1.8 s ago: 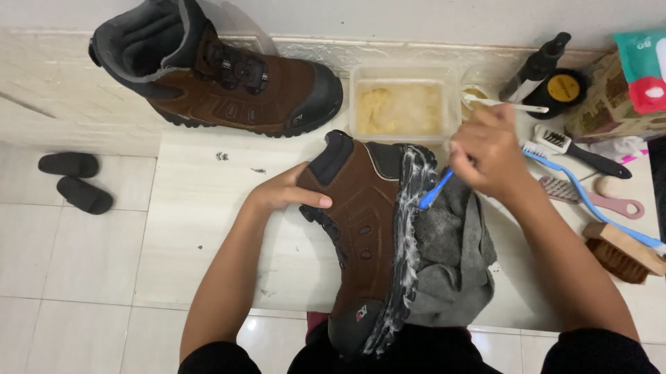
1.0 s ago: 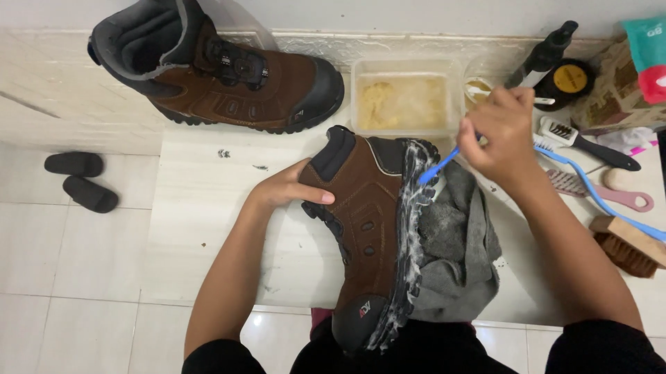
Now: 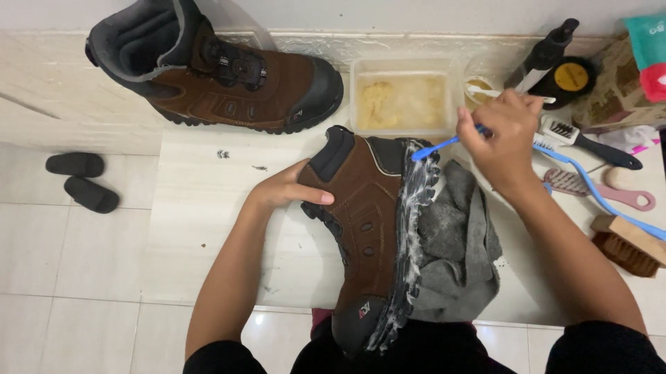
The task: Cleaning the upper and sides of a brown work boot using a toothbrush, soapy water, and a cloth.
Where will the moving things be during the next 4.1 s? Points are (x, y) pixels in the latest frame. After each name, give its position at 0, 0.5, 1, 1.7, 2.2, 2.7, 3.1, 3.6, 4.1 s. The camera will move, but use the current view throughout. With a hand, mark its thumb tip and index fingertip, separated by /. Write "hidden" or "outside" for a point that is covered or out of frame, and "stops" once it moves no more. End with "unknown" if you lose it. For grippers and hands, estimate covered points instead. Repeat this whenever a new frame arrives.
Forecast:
blue toothbrush: (452, 141) (443, 153) (459, 155) (464, 144) (445, 179) (445, 156) (450, 161) (427, 241) (436, 197)
right hand: (460, 112)/(478, 135) (455, 118)/(465, 145) (473, 119)/(483, 147) (492, 109)/(494, 134) (451, 140)/(468, 159) (454, 119)/(472, 149) (456, 123)/(477, 151) (410, 210)/(436, 221) (427, 159)/(457, 180)

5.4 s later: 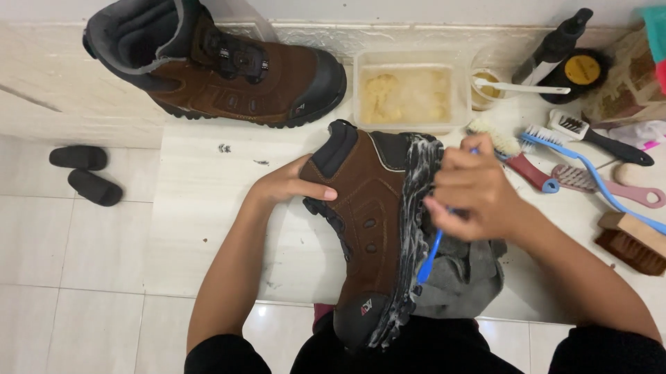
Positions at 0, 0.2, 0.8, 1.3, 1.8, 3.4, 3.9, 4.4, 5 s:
blue toothbrush: (439, 236) (446, 226) (443, 232) (421, 263) (433, 223) (420, 272) (421, 275) (433, 209) (422, 258)
right hand: (424, 200)/(453, 212) (438, 186)/(464, 202) (428, 194)/(461, 208) (406, 231)/(430, 238) (430, 185)/(456, 203) (443, 212)/(463, 235) (414, 232)/(436, 236) (424, 184)/(448, 201) (412, 219)/(435, 233)

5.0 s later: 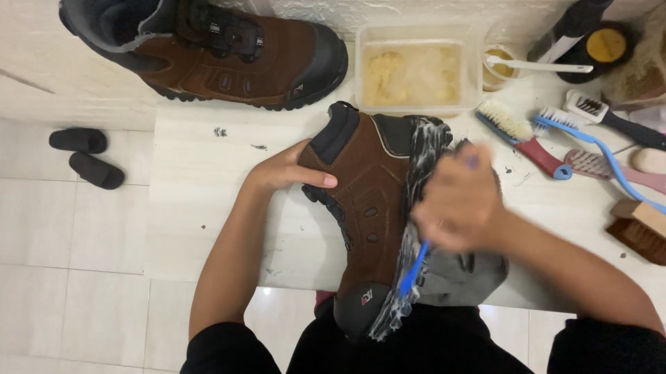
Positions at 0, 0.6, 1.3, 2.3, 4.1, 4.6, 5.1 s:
blue toothbrush: (425, 248) (429, 261) (448, 175) (467, 122) (426, 247) (430, 269) (446, 214)
right hand: (416, 209)/(439, 223) (416, 210)/(439, 222) (454, 136)/(476, 160) (478, 94)/(494, 120) (429, 216)/(452, 224) (462, 200)/(474, 211) (446, 181)/(465, 188)

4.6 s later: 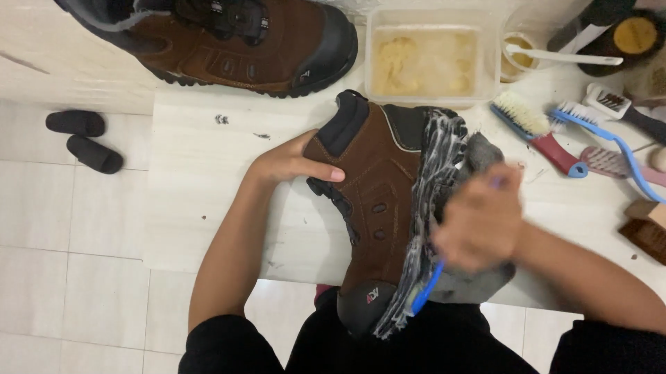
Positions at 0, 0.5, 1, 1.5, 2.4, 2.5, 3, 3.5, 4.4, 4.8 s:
blue toothbrush: (438, 270) (455, 213) (451, 229) (465, 199) (481, 148) (486, 146) (469, 177) (504, 123) (575, 199) (566, 213)
grey cloth: (475, 278) (475, 278) (475, 278) (475, 278) (475, 278) (475, 278) (475, 278) (475, 278) (475, 278) (483, 263)
left hand: (342, 174)/(357, 133) (343, 181)/(357, 146) (341, 179)/(356, 141) (341, 182)/(352, 141) (341, 181)/(350, 138) (342, 182)/(351, 139) (339, 182)/(350, 140) (337, 174)/(352, 137) (338, 171)/(353, 133) (347, 183)/(354, 131)
right hand: (475, 200)/(486, 211) (459, 179)/(477, 186) (443, 187)/(461, 198) (463, 151)/(481, 167) (483, 119)/(500, 136) (487, 112)/(502, 134) (467, 126)/(481, 149) (514, 90)/(513, 123) (573, 191)/(578, 186) (494, 203)/(508, 194)

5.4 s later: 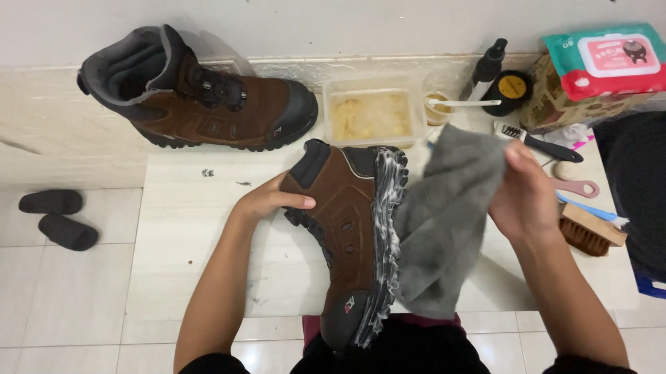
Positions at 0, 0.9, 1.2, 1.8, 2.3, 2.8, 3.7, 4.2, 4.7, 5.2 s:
grey cloth: (445, 218) (433, 220) (426, 222) (418, 225) (455, 214) (419, 225) (492, 252) (434, 239) (432, 219) (430, 214)
left hand: (320, 208)/(323, 172) (310, 205)/(317, 169) (314, 209)/(323, 175) (311, 205)/(319, 172) (314, 202)/(326, 174) (322, 200)/(325, 177) (305, 192)/(311, 172) (315, 197)/(303, 168) (307, 194)/(304, 182) (308, 195)/(306, 183)
right hand: (507, 152)/(500, 162) (468, 161)/(464, 164) (433, 151)/(431, 153) (441, 201)/(425, 203) (544, 187)/(555, 177) (395, 166)/(379, 157) (507, 192)/(500, 174) (393, 154)/(388, 162) (435, 148)/(434, 145) (462, 117)/(456, 125)

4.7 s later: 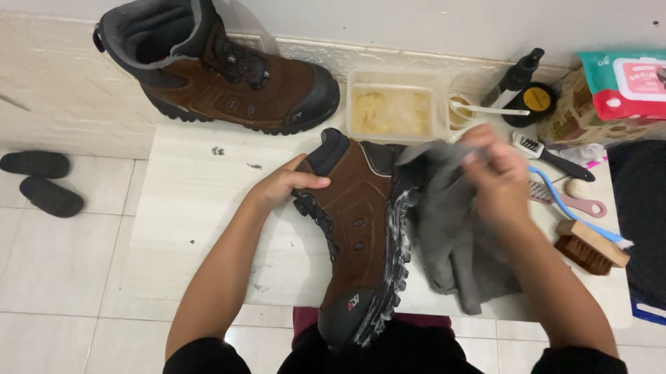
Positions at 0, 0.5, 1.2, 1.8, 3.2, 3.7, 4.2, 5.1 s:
grey cloth: (456, 223) (455, 218) (451, 233) (450, 235) (458, 237) (456, 248) (458, 237) (459, 246)
left hand: (325, 185)/(322, 172) (327, 186)/(325, 173) (336, 191)/(325, 158) (338, 185)/(320, 150) (338, 190)/(326, 155) (331, 188)/(334, 171) (332, 189)/(334, 170) (326, 187)/(328, 170)
right hand: (464, 152)/(464, 149) (499, 123)/(490, 131) (408, 143)/(400, 155) (406, 156)/(396, 167) (417, 196)/(401, 203) (423, 200)/(409, 207) (413, 196)/(395, 199) (422, 237)/(399, 224)

